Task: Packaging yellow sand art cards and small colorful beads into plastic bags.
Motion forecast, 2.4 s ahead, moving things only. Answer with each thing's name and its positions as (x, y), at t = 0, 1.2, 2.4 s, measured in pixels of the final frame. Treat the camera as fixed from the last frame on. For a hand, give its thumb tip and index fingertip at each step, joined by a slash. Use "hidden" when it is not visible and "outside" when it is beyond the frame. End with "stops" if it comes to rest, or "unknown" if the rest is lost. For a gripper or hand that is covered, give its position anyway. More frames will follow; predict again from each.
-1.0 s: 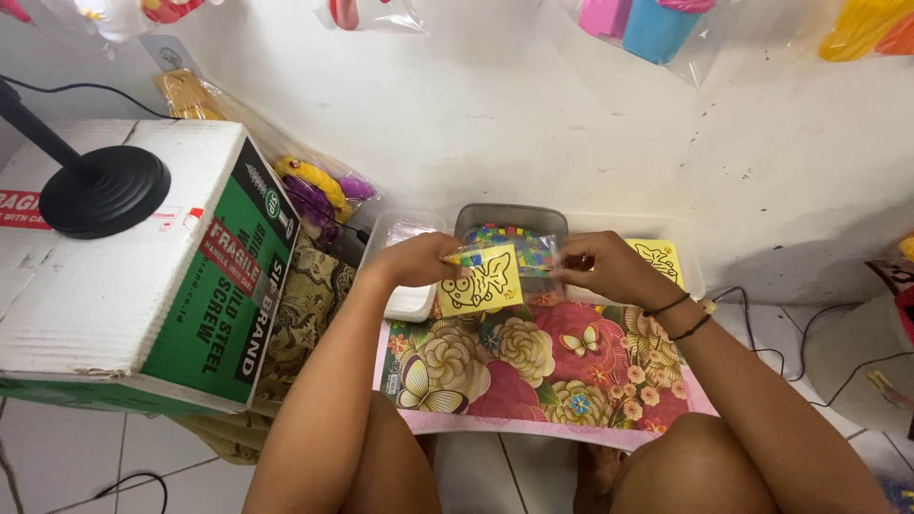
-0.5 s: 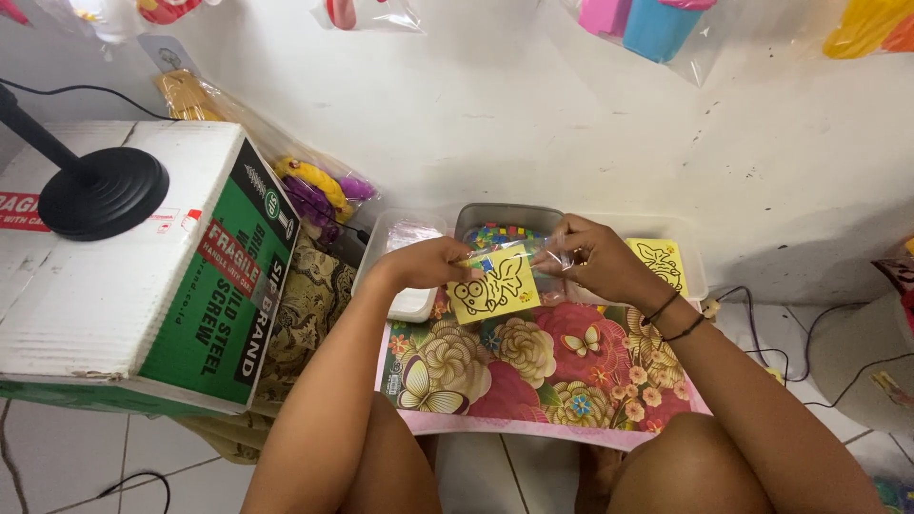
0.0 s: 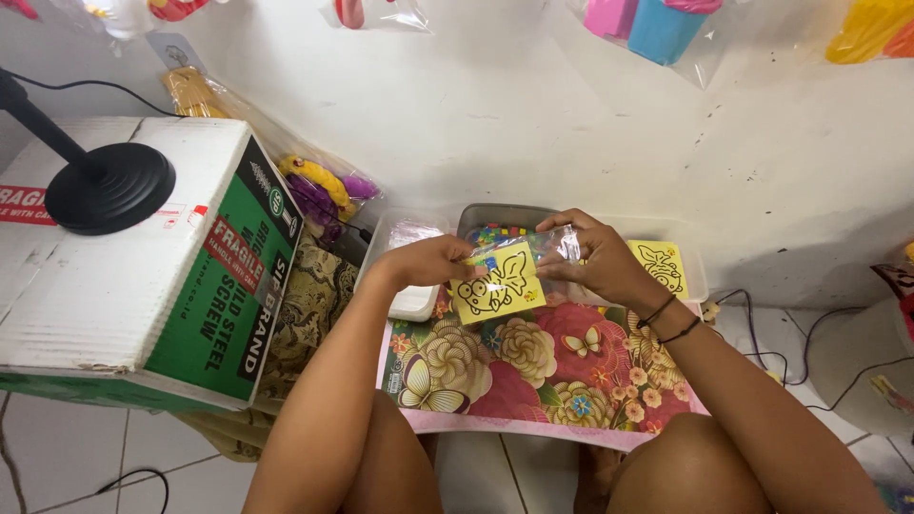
clear plastic bag with yellow sand art card and colorful beads: (503, 276) (508, 280) (519, 235)
left hand: (476, 271)/(474, 280) (482, 271)/(487, 277) (492, 241)/(498, 235)
right hand: (542, 273)/(541, 260) (523, 282)/(522, 277) (564, 227)/(594, 163)

